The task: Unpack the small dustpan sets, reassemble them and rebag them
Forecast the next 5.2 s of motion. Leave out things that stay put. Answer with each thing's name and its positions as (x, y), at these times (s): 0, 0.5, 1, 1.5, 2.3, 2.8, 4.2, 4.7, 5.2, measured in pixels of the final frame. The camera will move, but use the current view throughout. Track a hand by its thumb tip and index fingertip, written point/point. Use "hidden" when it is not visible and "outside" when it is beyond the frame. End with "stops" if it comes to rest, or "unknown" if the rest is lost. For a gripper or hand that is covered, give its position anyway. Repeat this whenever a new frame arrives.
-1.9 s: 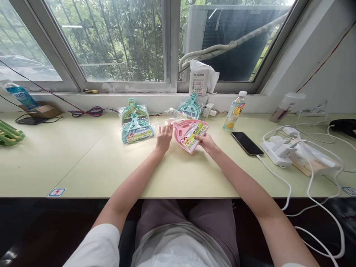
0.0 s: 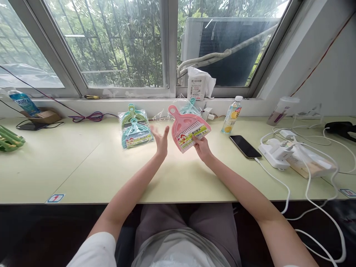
pink dustpan and brush set: (189, 129) (189, 128) (190, 127) (190, 127) (191, 127) (193, 125) (189, 127) (185, 129) (178, 134)
clear plastic bag: (166, 119) (172, 120) (182, 120) (183, 121) (185, 123) (189, 121) (187, 125) (184, 128) (178, 135)
left hand: (169, 127)/(158, 121) (186, 137)/(182, 126) (185, 138)/(178, 127) (184, 139)/(173, 124) (182, 137)/(185, 136) (186, 139)/(182, 128) (176, 130)/(182, 128) (165, 125)/(181, 126) (177, 130)/(182, 126)
right hand: (193, 136)/(194, 133) (193, 135)/(194, 133) (199, 131)/(199, 129) (195, 134)/(196, 131) (196, 134)/(197, 132) (198, 133)/(199, 129) (194, 135)/(195, 131) (191, 136)/(191, 131) (185, 140)/(185, 136)

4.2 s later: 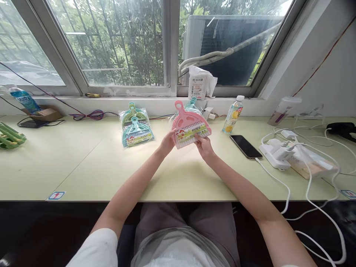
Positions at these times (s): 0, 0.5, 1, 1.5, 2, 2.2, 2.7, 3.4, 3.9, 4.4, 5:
pink dustpan and brush set: (190, 126) (186, 128) (178, 133) (191, 127) (175, 129) (178, 132) (176, 133) (181, 132) (184, 134) (175, 140) (157, 137)
clear plastic bag: (188, 124) (185, 127) (178, 134) (190, 128) (175, 132) (178, 134) (176, 135) (181, 134) (184, 135) (175, 141) (157, 139)
left hand: (177, 129)/(183, 127) (166, 124)/(182, 125) (178, 129)/(183, 125) (185, 135)/(184, 130) (169, 135)/(171, 129) (172, 136)/(173, 131) (170, 137)/(171, 133) (177, 139)/(178, 132) (177, 137)/(180, 135) (161, 161)/(162, 147) (129, 140)/(127, 140)
right hand: (195, 134)/(196, 131) (192, 135)/(192, 131) (186, 139)/(186, 135) (196, 133)/(198, 130) (198, 140)/(191, 133) (193, 144)/(186, 144) (192, 146)/(188, 148) (195, 137)/(195, 137) (194, 140)/(197, 134) (186, 145)/(184, 139) (168, 143)/(167, 139)

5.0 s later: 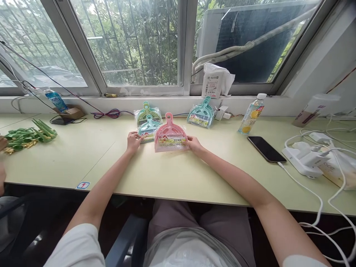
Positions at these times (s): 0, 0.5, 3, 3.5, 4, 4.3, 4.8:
pink dustpan and brush set: (170, 136) (153, 131) (155, 114) stops
clear plastic bag: (170, 137) (153, 132) (155, 115) stops
bagged teal dustpan set: (149, 130) (149, 119) (158, 106) stops
bagged green dustpan set: (147, 114) (147, 114) (155, 100) stops
teal dustpan: (202, 113) (202, 113) (202, 113) (202, 113) (202, 113) (202, 113) (202, 126)
small teal brush: (202, 114) (202, 114) (202, 114) (202, 114) (202, 114) (202, 114) (202, 127)
colorful paper label: (199, 120) (199, 120) (199, 120) (199, 120) (199, 120) (199, 120) (200, 133)
clear plastic bag: (201, 116) (201, 116) (201, 116) (201, 116) (201, 116) (201, 116) (202, 129)
left hand: (143, 137)/(141, 138) (147, 135)/(136, 130) (151, 117)/(145, 113) (145, 116)/(142, 119) (143, 118)/(138, 116) (162, 125)/(160, 122) (184, 130)/(183, 131)
right hand: (181, 142)/(180, 138) (166, 134)/(168, 131) (166, 117)/(169, 114) (166, 117)/(167, 120) (187, 117)/(189, 114) (211, 125)/(213, 125) (214, 135)/(217, 132)

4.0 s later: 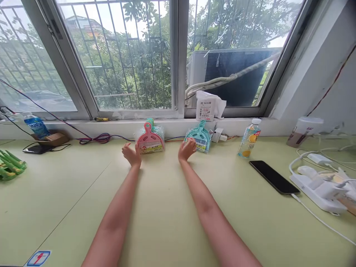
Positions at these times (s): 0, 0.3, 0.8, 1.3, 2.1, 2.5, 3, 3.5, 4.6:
teal dustpan: (199, 138) (199, 138) (202, 152) (195, 167) (201, 164) (207, 166) (209, 169) (216, 153) (204, 174)
small teal brush: (199, 139) (199, 139) (202, 153) (196, 167) (203, 165) (208, 166) (211, 170) (218, 154) (204, 174)
colorful paper label: (199, 146) (199, 146) (201, 159) (200, 177) (212, 175) (223, 176) (230, 183) (234, 169) (327, 207)
clear plastic bag: (199, 140) (199, 140) (202, 154) (197, 172) (203, 169) (204, 171) (186, 174) (145, 178) (145, 178)
left hand: (137, 144)/(132, 143) (159, 153)/(156, 149) (183, 157)/(182, 157) (187, 163)/(185, 161) (182, 155)/(186, 160) (180, 150)/(184, 152) (172, 155)/(170, 156) (160, 148)/(164, 146) (194, 160)/(198, 164)
right hand: (185, 142)/(187, 138) (211, 149)/(213, 148) (216, 161)/(218, 157) (215, 165)/(213, 157) (212, 165)/(215, 159) (220, 164)/(219, 159) (221, 166)/(220, 159) (226, 157)/(227, 154) (214, 162)/(215, 166)

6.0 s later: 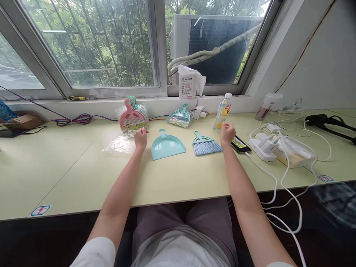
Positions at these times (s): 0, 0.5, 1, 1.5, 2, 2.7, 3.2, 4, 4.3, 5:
teal dustpan: (167, 146) (167, 146) (171, 146) (190, 147) (190, 149) (189, 149) (185, 140) (173, 134) (173, 129) (180, 133)
small teal brush: (205, 145) (205, 145) (204, 146) (197, 147) (191, 149) (191, 150) (185, 140) (174, 135) (174, 130) (181, 133)
colorful paper label: (238, 143) (238, 143) (238, 143) (238, 143) (238, 143) (238, 143) (238, 143) (176, 138) (178, 134) (183, 133)
left hand: (144, 129)/(149, 134) (144, 128)/(147, 131) (160, 139)/(158, 143) (179, 144)/(179, 151) (172, 145)/(178, 139) (174, 143)/(179, 140) (177, 140)/(178, 139) (171, 134)/(172, 133) (173, 138)/(172, 132) (131, 144)/(130, 141)

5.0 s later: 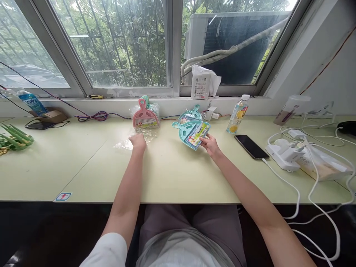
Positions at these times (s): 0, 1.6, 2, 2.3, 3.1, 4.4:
teal dustpan: (192, 133) (191, 126) (193, 125) (198, 124) (183, 131) (184, 133)
small teal brush: (193, 133) (192, 127) (194, 125) (198, 124) (185, 131) (185, 131)
colorful paper label: (198, 134) (197, 132) (198, 131) (204, 130) (193, 136) (193, 134)
clear plastic bag: (132, 141) (173, 119) (182, 118) (191, 120) (176, 130) (176, 133)
left hand: (143, 141)/(142, 138) (179, 125)/(179, 123) (190, 134)/(186, 127) (193, 136)/(181, 128) (186, 137)/(189, 136) (190, 142)/(197, 129)
right hand: (199, 138)/(202, 134) (196, 136)/(198, 133) (197, 136)/(199, 131) (201, 135)/(204, 130) (190, 139)/(192, 135) (191, 139)/(192, 134)

